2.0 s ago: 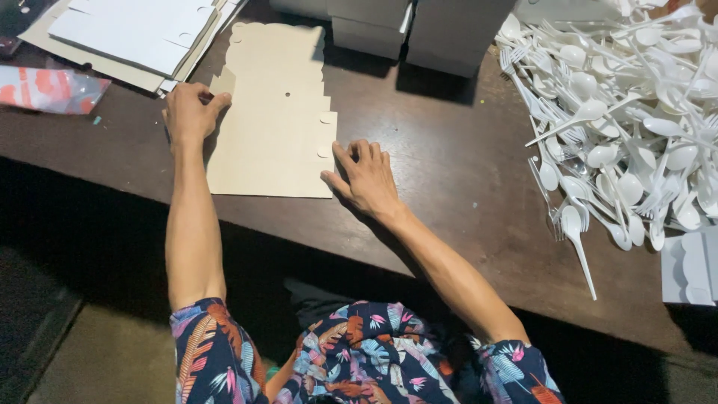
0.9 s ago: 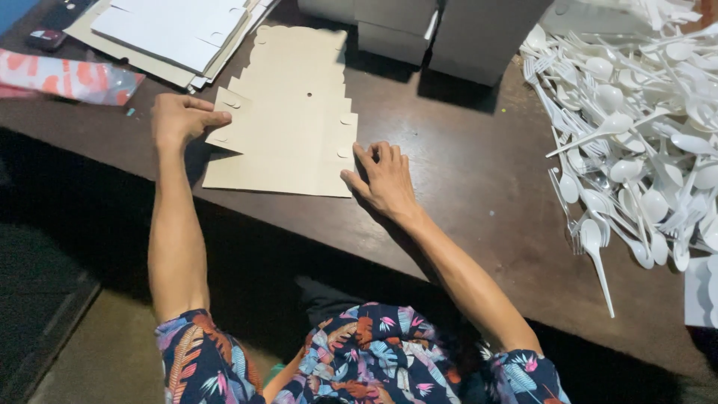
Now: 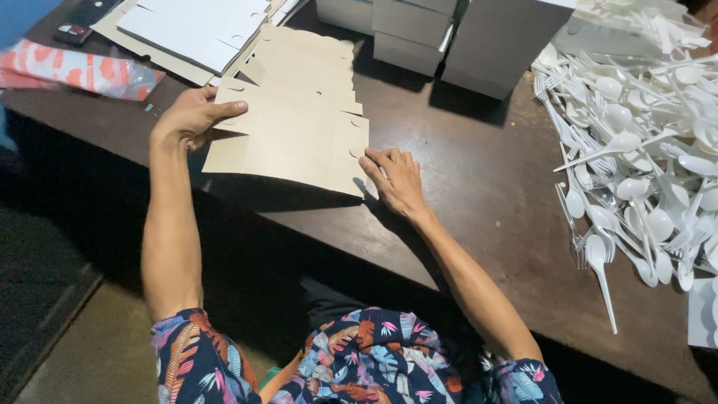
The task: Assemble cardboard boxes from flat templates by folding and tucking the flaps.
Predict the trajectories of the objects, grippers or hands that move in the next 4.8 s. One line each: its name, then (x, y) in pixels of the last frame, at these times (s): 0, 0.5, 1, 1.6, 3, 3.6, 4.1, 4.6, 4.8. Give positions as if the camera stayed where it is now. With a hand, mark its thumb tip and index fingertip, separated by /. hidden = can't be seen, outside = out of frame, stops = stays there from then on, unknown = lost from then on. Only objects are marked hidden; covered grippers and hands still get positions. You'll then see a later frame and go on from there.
beige cardboard box template: (295, 114) (294, 128) (283, 126) (280, 126) (299, 124) (303, 119) (307, 122) (290, 116) (289, 108)
left hand: (234, 108)/(220, 97) (229, 101)/(227, 106) (207, 90)/(198, 93) (207, 109)/(203, 110) (239, 117)/(242, 118) (255, 135)/(258, 128) (262, 137)/(264, 133) (225, 114)/(230, 115) (217, 103)/(232, 120)
right hand: (362, 164)/(365, 154) (358, 151)/(380, 137) (349, 145)/(349, 143) (351, 149)/(348, 155) (352, 142)/(359, 142) (365, 141)/(371, 135) (361, 139)/(370, 136) (346, 137)/(347, 123) (361, 121)/(358, 113)

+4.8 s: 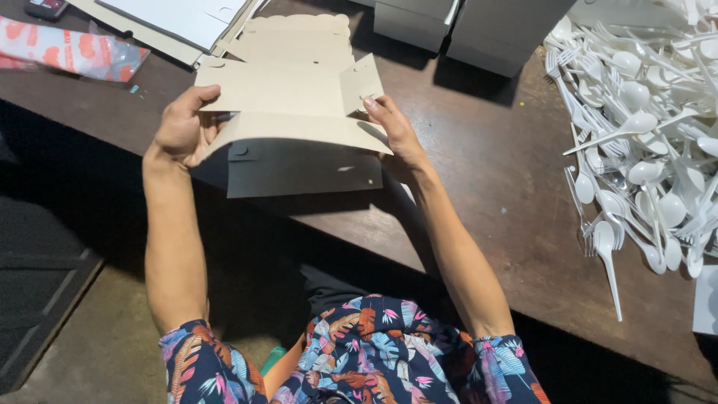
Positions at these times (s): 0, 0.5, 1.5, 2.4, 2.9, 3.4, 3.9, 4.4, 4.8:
beige cardboard box template: (292, 85) (346, 130) (502, 160) (501, 156) (501, 155) (500, 160) (508, 141) stops
left hand: (215, 81)/(231, 99) (266, 136)/(274, 122) (455, 158)/(456, 130) (478, 152)/(467, 114) (492, 192)/(488, 135) (470, 262)/(518, 187) (500, 191)/(474, 176) (497, 189)/(504, 149) (495, 207)/(510, 148)
right hand: (369, 99)/(365, 90) (415, 153)/(412, 131) (538, 228)/(572, 201) (518, 160)/(541, 138) (515, 160)/(539, 136) (521, 164)/(542, 136) (552, 152)/(540, 140) (507, 195)/(526, 145) (485, 213)/(515, 146)

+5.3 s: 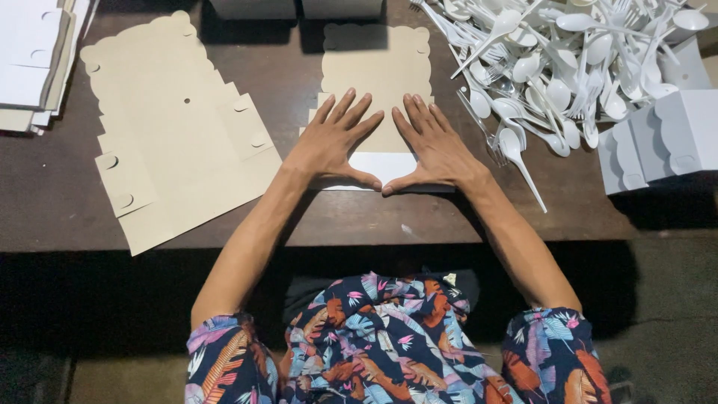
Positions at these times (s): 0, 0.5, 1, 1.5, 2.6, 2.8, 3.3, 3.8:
left hand: (386, 191)/(386, 114) (344, 188)/(337, 98) (345, 189)/(338, 98) (393, 189)/(398, 138) (378, 175)/(371, 102) (380, 177)/(374, 100) unknown
right hand: (383, 195)/(390, 109) (374, 191)/(374, 118) (385, 226)/(368, 178) (422, 221)/(415, 171) (376, 156)/(376, 99) (375, 159)/(378, 100) unknown

